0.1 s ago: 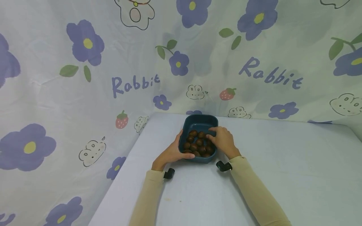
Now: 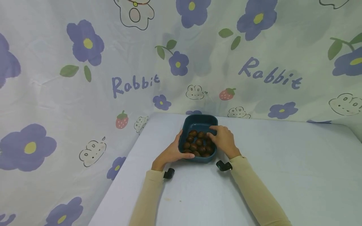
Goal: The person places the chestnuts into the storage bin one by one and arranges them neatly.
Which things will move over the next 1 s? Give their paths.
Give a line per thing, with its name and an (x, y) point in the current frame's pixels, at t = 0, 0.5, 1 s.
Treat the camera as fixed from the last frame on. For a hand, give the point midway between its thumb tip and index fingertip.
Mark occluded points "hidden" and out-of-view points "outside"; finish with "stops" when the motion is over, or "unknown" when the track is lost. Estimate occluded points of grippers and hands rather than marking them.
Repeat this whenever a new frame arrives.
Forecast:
right hand: (203, 131) (213, 122) (217, 119)

